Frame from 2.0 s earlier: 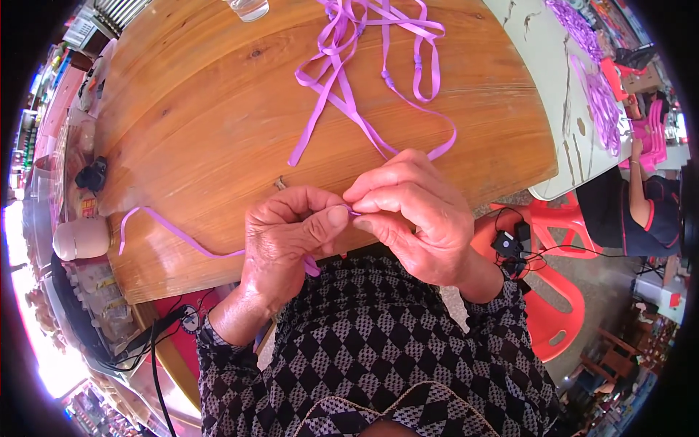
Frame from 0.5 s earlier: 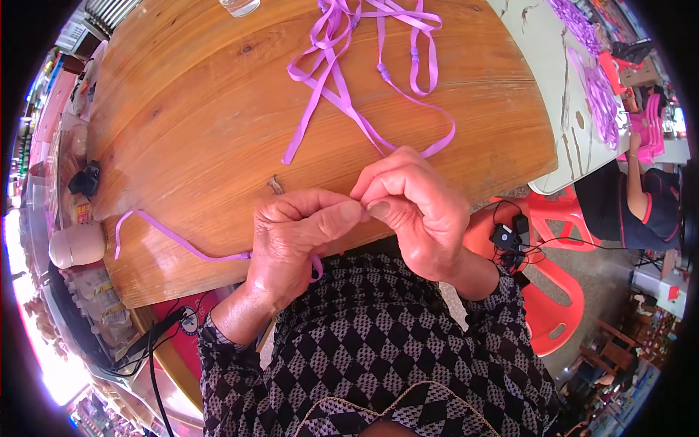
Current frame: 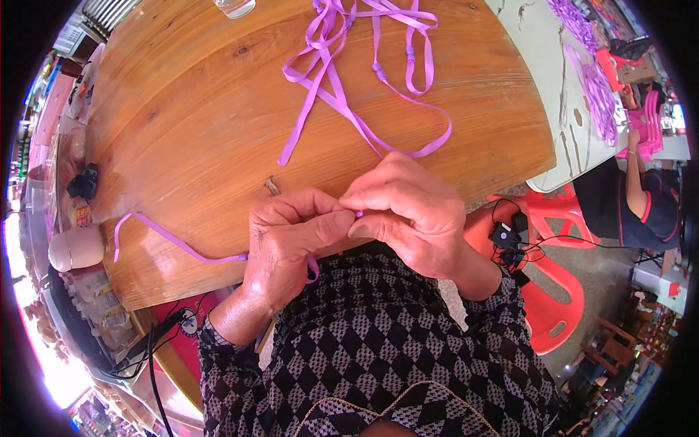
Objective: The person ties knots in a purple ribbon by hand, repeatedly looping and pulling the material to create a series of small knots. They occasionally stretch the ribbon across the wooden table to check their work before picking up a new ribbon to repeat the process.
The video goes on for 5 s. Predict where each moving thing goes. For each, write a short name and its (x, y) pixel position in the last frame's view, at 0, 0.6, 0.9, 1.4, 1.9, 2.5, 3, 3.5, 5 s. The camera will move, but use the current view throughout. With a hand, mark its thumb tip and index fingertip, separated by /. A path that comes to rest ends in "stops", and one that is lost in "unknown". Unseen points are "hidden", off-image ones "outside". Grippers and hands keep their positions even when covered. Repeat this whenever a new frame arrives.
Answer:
purple ribbon with clasp: (235, 259) (224, 260) (226, 262) (307, 85) (271, 167) (198, 168) (201, 166) (201, 164) (223, 194)
left hand: (349, 209)/(347, 218) (329, 232)/(328, 233) (336, 236)/(335, 236) (220, 164)/(248, 120) (74, 181)/(79, 175) (301, 205)/(300, 212) (285, 198)/(292, 206) (290, 223)/(292, 233) (341, 236)/(315, 159)
right hand: (353, 224)/(353, 196) (372, 234)/(375, 208) (362, 246)/(364, 231) (285, 267)/(255, 194) (447, 153)/(446, 155) (414, 184)/(416, 178) (352, 210)/(348, 197) (342, 223)/(340, 177) (343, 209)/(345, 197)

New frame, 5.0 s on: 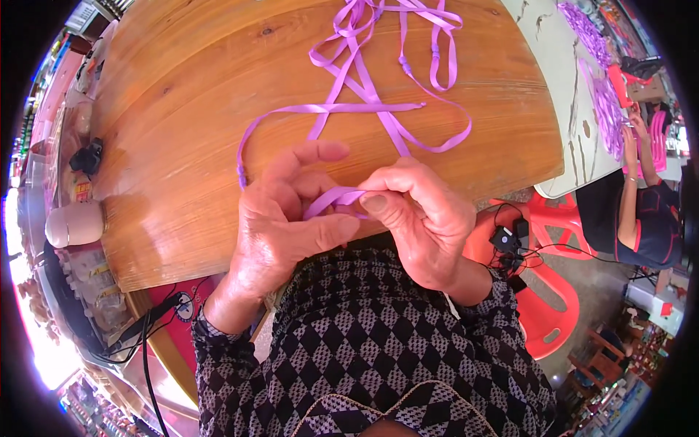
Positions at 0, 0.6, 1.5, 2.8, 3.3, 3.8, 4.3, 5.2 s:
purple ribbon with clasp: (241, 172) (231, 171) (238, 172) (227, 170) (229, 167) (232, 169) stops
left hand: (363, 222)/(339, 144) (335, 239)/(360, 198) (331, 198)/(337, 206) (325, 213)/(319, 170) (358, 216)/(357, 191) (359, 204)/(358, 191) (360, 208)/(357, 187) (371, 203)/(373, 205)
right hand: (366, 195)/(368, 184) (366, 198)/(357, 187) (368, 216)/(371, 201) (386, 217)/(392, 219) (385, 208)/(392, 203) (384, 206)/(387, 191) (382, 206)/(390, 191) (373, 219)/(382, 184)

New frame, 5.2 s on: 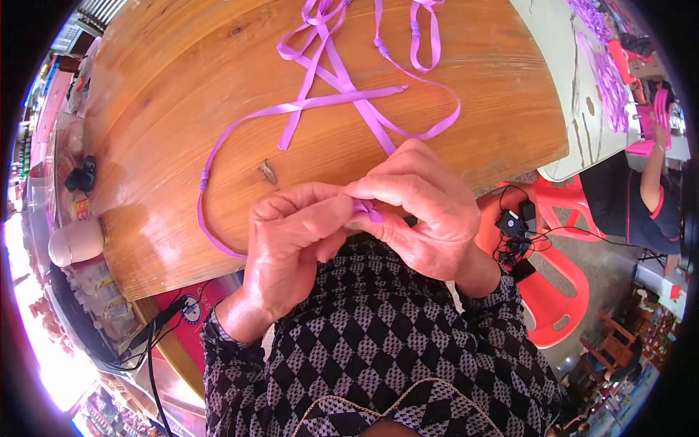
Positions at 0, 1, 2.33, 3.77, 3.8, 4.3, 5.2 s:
left hand: (348, 203)/(352, 204) (344, 204)/(350, 205) (338, 208)/(344, 206) (334, 211)/(334, 216) (333, 212)/(334, 217) (347, 219)/(347, 217) (339, 221)/(329, 225)
right hand: (354, 219)/(357, 182) (361, 234)/(377, 203) (378, 213)/(374, 206) (347, 223)/(352, 201) (347, 221)/(353, 200) (357, 232)/(359, 196) (377, 244)/(385, 198)

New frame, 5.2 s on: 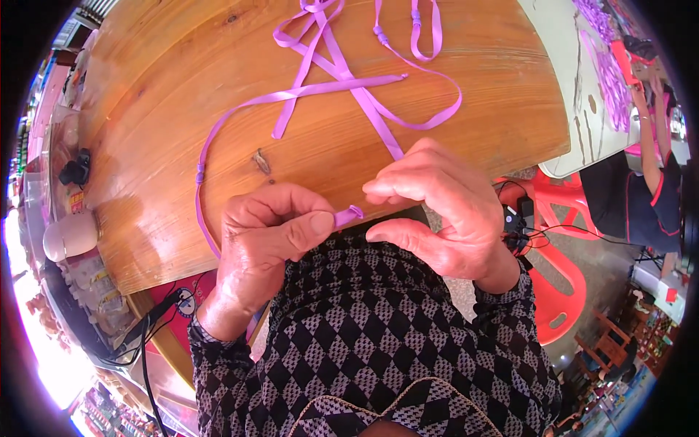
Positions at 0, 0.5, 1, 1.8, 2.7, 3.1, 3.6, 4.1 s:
purple ribbon with clasp: (200, 175) (202, 175) (204, 177) (205, 178) (206, 174) (195, 187) (267, 194) (343, 205)
left hand: (333, 212)/(323, 215) (335, 205)/(340, 206) (344, 212)/(348, 211) (359, 222)/(364, 220) (349, 232)/(352, 231) (319, 259)/(308, 247) (296, 213)/(290, 152) (319, 211)/(324, 181)
right hand: (373, 236)/(381, 188) (373, 214)/(377, 189) (383, 201)/(387, 200) (363, 238)/(368, 208) (374, 251)/(387, 235) (455, 235)/(473, 218) (424, 136)/(431, 75) (335, 212)/(341, 196)

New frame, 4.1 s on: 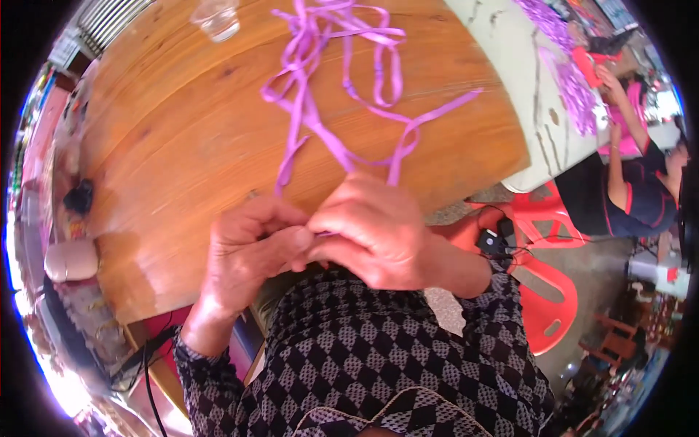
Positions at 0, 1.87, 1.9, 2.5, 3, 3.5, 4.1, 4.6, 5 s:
purple ribbon with clasp: (323, 233) (294, 162) (296, 162) (306, 171) (313, 172) (313, 173) (318, 174) (322, 174) (326, 175)
left hand: (304, 237)/(308, 215) (158, 198)/(162, 175) (186, 195)/(188, 169) (296, 226)/(301, 215) (316, 239)/(313, 225) (318, 239)/(314, 223) (326, 240)/(324, 224) (327, 242)/(325, 233) (332, 255)/(319, 247)
right hand: (317, 239)/(321, 225) (476, 126)/(463, 117) (448, 133)/(435, 126) (329, 216)/(329, 203) (338, 228)/(335, 211) (334, 231)/(342, 218) (341, 230)/(347, 220) (337, 237)/(345, 225) (334, 252)/(342, 239)

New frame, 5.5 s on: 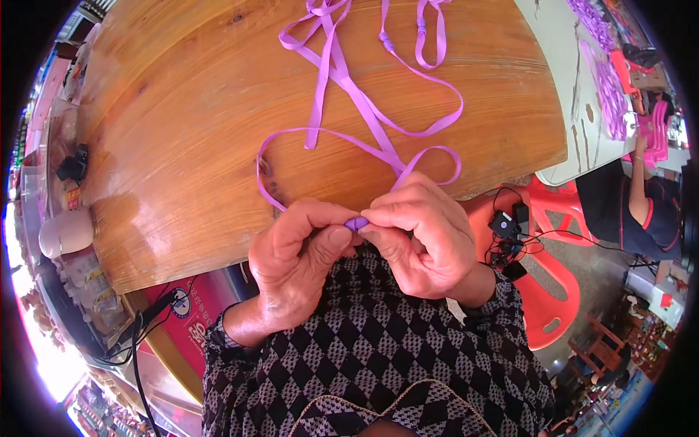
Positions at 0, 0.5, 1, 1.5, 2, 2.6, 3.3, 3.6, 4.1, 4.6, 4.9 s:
purple ribbon with clasp: (358, 143) (360, 147) (364, 142) (504, 90) (584, 70) stops
purple ribbon with clasp: (387, 43) (387, 43) (387, 43) (387, 43) (388, 52) outside (149, 146) (154, 144) (151, 159) (166, 168) (174, 167)
left hand: (346, 225)/(349, 219) (347, 249)/(345, 235) (355, 229)/(352, 212) (318, 147)/(312, 110) (367, 52)/(374, 47) (231, 8)/outside (247, 101)/(254, 66) (308, 111)/(310, 95) (256, 96)/(270, 120) (339, 206)/(339, 190) (295, 193)/(294, 172)
right hand: (365, 224)/(376, 212) (374, 243)/(372, 235) (369, 224)/(373, 208) (622, 75)/(621, 61) (511, 52)/(506, 40) (398, 107)/(393, 107) (381, 98)/(383, 89) (391, 94)/(382, 77) (372, 145)/(363, 141) (341, 162)/(340, 159) (309, 169)/(316, 165)

